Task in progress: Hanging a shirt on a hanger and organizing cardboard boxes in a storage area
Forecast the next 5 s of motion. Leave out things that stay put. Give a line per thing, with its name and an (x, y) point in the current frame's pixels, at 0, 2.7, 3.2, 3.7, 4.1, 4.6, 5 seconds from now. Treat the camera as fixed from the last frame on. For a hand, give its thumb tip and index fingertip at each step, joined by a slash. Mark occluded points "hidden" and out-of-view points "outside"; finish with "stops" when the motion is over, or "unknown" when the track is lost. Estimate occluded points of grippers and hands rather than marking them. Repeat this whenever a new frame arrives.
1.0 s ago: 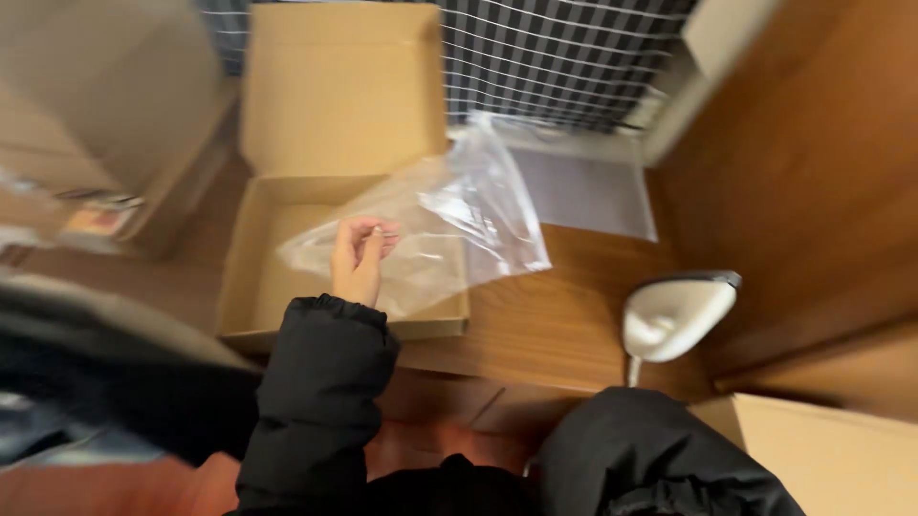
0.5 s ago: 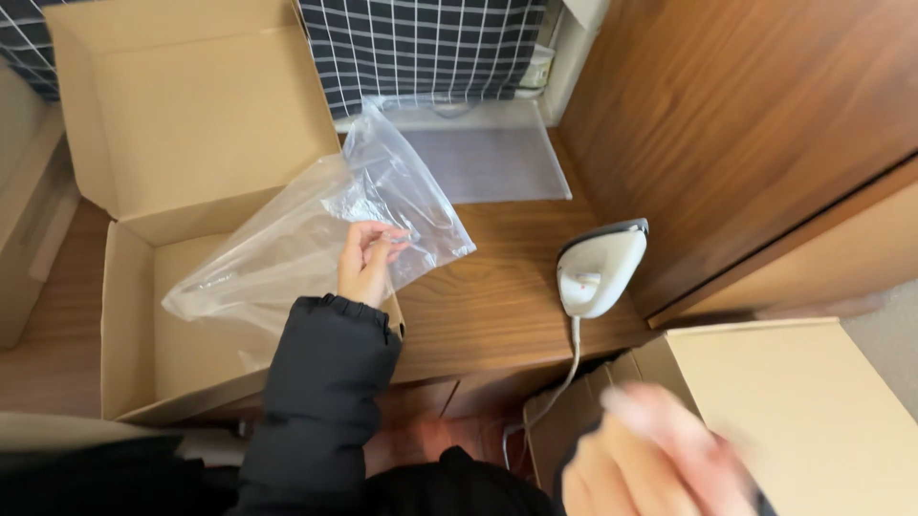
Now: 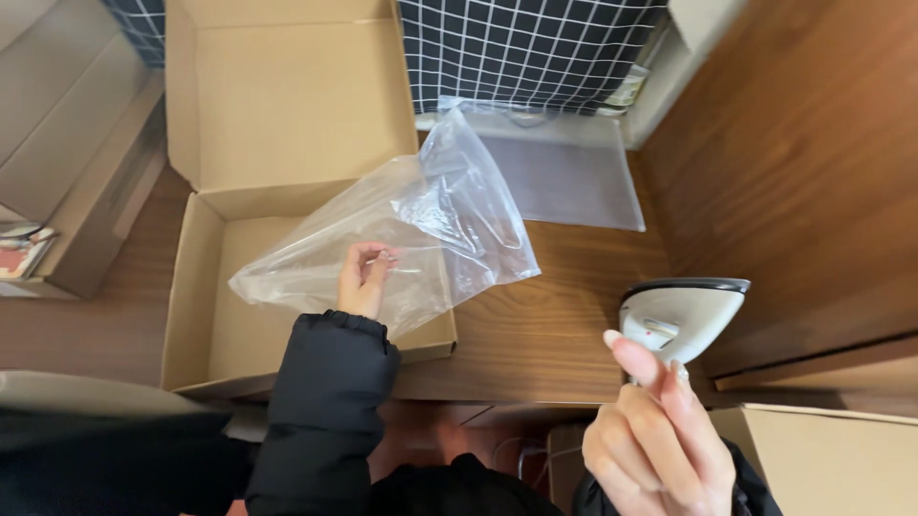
clear plastic zip bag: (402, 236) (427, 261) (426, 261) (433, 268) (434, 268) (441, 275) (442, 275)
left hand: (382, 260)/(382, 251) (301, 307)/(298, 310) (298, 302)/(295, 306) (302, 311)/(302, 316) (306, 313)/(305, 316) (320, 317)/(313, 319) (319, 307)/(316, 309)

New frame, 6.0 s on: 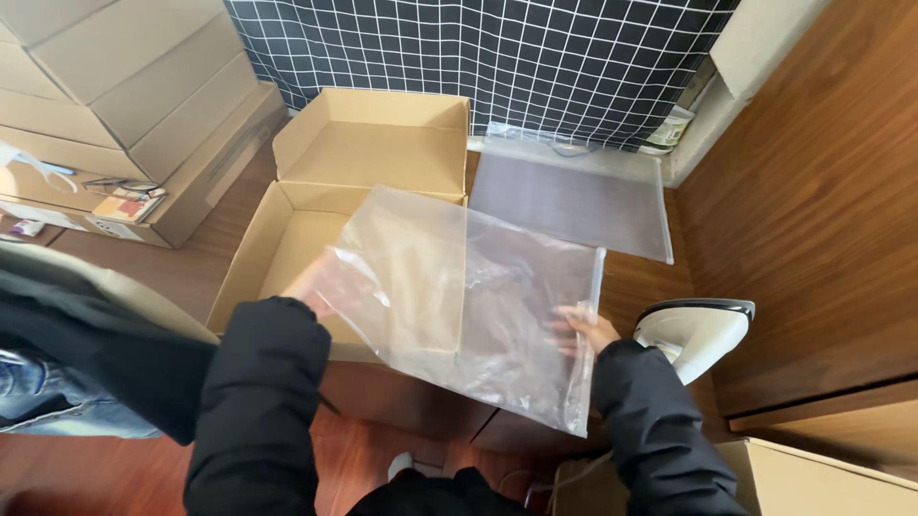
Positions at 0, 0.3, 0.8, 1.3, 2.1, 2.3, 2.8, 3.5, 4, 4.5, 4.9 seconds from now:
clear plastic zip bag: (462, 304) (461, 266) (463, 224) (440, 232) (442, 244) (441, 244) (469, 244) (476, 261) (501, 316) (576, 257) (572, 220)
left hand: (336, 239)/(348, 259) (299, 215)/(329, 207) (401, 316)/(402, 320) (390, 297)/(389, 298) (500, 350)/(499, 363) (501, 348)/(497, 360) (354, 299)/(348, 314) (442, 309)/(454, 317) (390, 219)/(399, 227) (508, 234)/(506, 239) (521, 185)/(521, 180)
right hand: (568, 318)/(564, 307) (592, 296)/(595, 280) (464, 307)/(461, 298) (494, 310)/(488, 316) (500, 341)/(502, 370) (501, 342)/(506, 370) (585, 342)/(595, 365) (521, 336)/(536, 322) (584, 346)/(585, 336) (650, 275)/(652, 250) (663, 219)/(662, 201)

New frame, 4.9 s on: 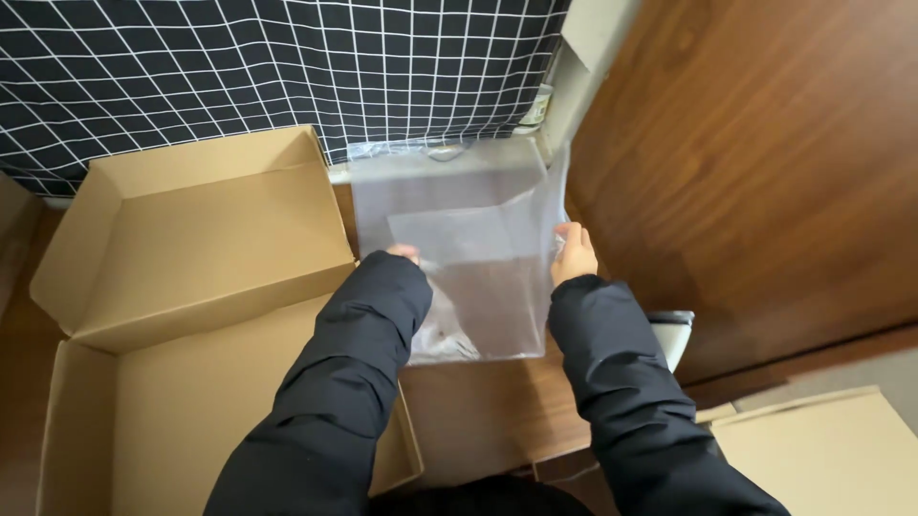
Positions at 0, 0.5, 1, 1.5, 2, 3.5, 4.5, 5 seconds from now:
clear plastic zip bag: (473, 269) (469, 226) (475, 230) (459, 207) (449, 206) stops
left hand: (409, 238)/(409, 232) (400, 207)/(383, 191) (394, 238)/(380, 215) (454, 237)/(444, 224) (404, 251)/(381, 234) (410, 216)/(398, 199) (397, 197)/(370, 182) (408, 172)/(396, 154)
right hand: (566, 252)/(559, 234) (552, 233)/(555, 231) (561, 224)/(572, 222) (475, 236)/(472, 223) (508, 241)/(528, 231) (491, 210)/(509, 202) (488, 190)/(503, 178) (482, 190)/(497, 175)

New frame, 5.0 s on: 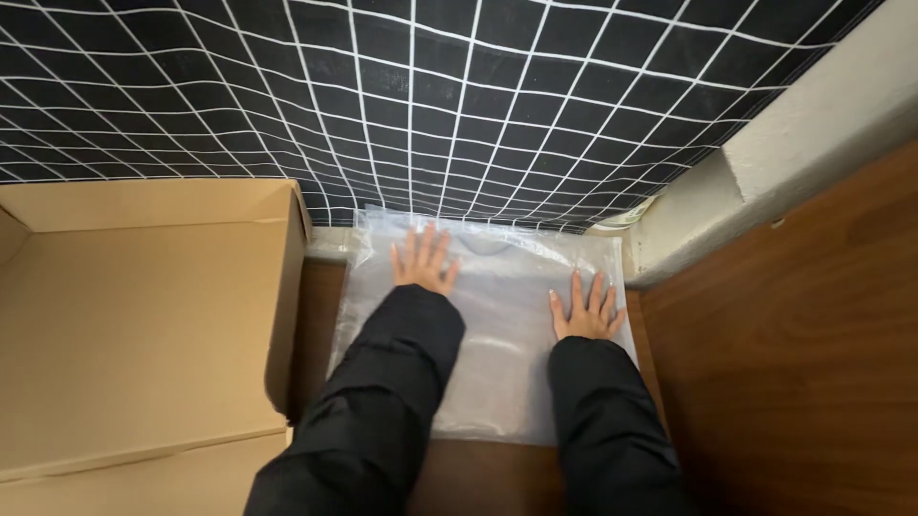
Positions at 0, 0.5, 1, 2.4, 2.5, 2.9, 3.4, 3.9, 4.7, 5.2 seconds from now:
brown cardboard box with hinged lid: (143, 394) (143, 394) (143, 394) (143, 394) (143, 394) (143, 394) (143, 394) (143, 394) (143, 394) (216, 362)
left hand: (456, 260)/(445, 233) (410, 251)/(380, 224) (405, 243)/(377, 221) (487, 278)/(480, 246) (467, 274)/(458, 242) (473, 282)/(452, 256) (441, 311)/(414, 288) (494, 382)/(478, 352) (438, 418)/(424, 391) outside
right hand: (552, 299)/(575, 277) (495, 280)/(500, 255) (577, 270)/(599, 253) (522, 284)/(533, 254) (552, 284)/(569, 258) (554, 294)/(576, 275) (582, 326)/(610, 313) (511, 378)/(550, 361) (474, 418)/(489, 396) (264, 446)/(282, 378)

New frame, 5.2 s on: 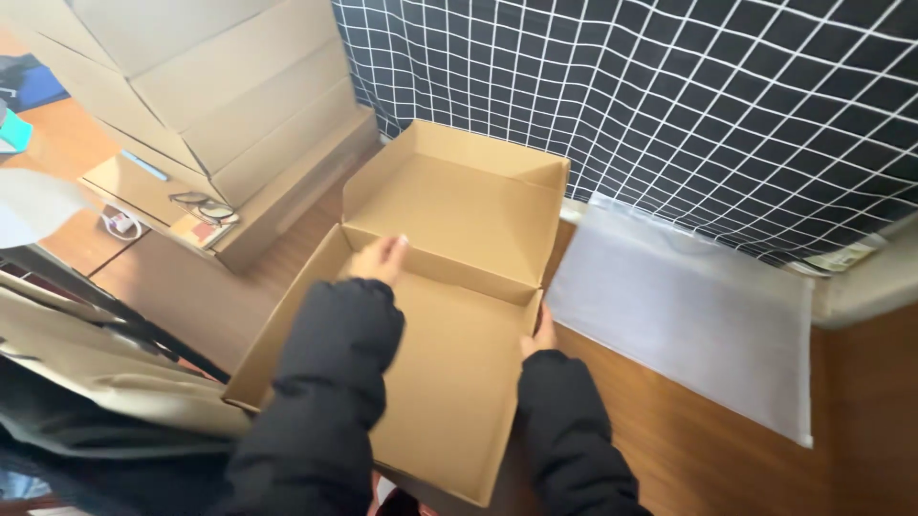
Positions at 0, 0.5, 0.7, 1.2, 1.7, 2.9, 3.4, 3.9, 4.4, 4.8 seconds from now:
brown cardboard box with hinged lid: (433, 294) (454, 310) (465, 315) (471, 316) (479, 305) (465, 344) (460, 332) (460, 338) (457, 336) (469, 325)
left hand: (404, 242)/(400, 244) (356, 190)/(343, 203) (378, 179)/(369, 199) (381, 198)/(366, 213) (369, 255)/(346, 215) (261, 341)/(267, 296) (269, 433)/(287, 397) (264, 461)/(285, 402) (261, 423)/(274, 390) (289, 398)/(286, 379)
right hand: (516, 332)/(539, 293) (525, 336)/(549, 304) (535, 341)/(559, 309) (539, 334)/(562, 302) (557, 325)/(571, 297) (586, 450)/(592, 397) outside/(517, 471) outside/(516, 479) (496, 496)/(523, 454) (475, 479)/(520, 451)

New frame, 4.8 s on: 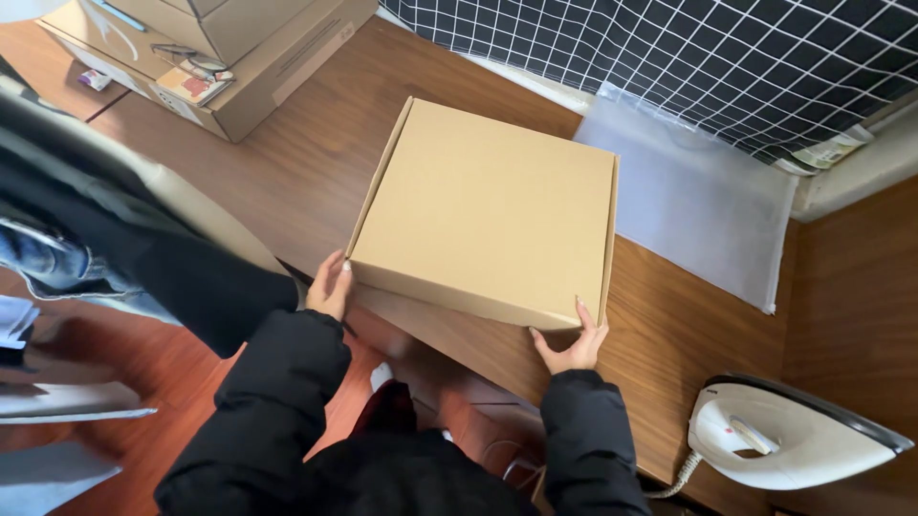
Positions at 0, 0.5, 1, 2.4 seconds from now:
brown cardboard box with hinged lid: (491, 211) (484, 215) (703, 304) outside
left hand: (352, 265)/(342, 249) (358, 235)/(345, 247) (482, 268)/(489, 258) outside
right hand: (532, 327)/(577, 300) (592, 317)/(586, 325) outside outside

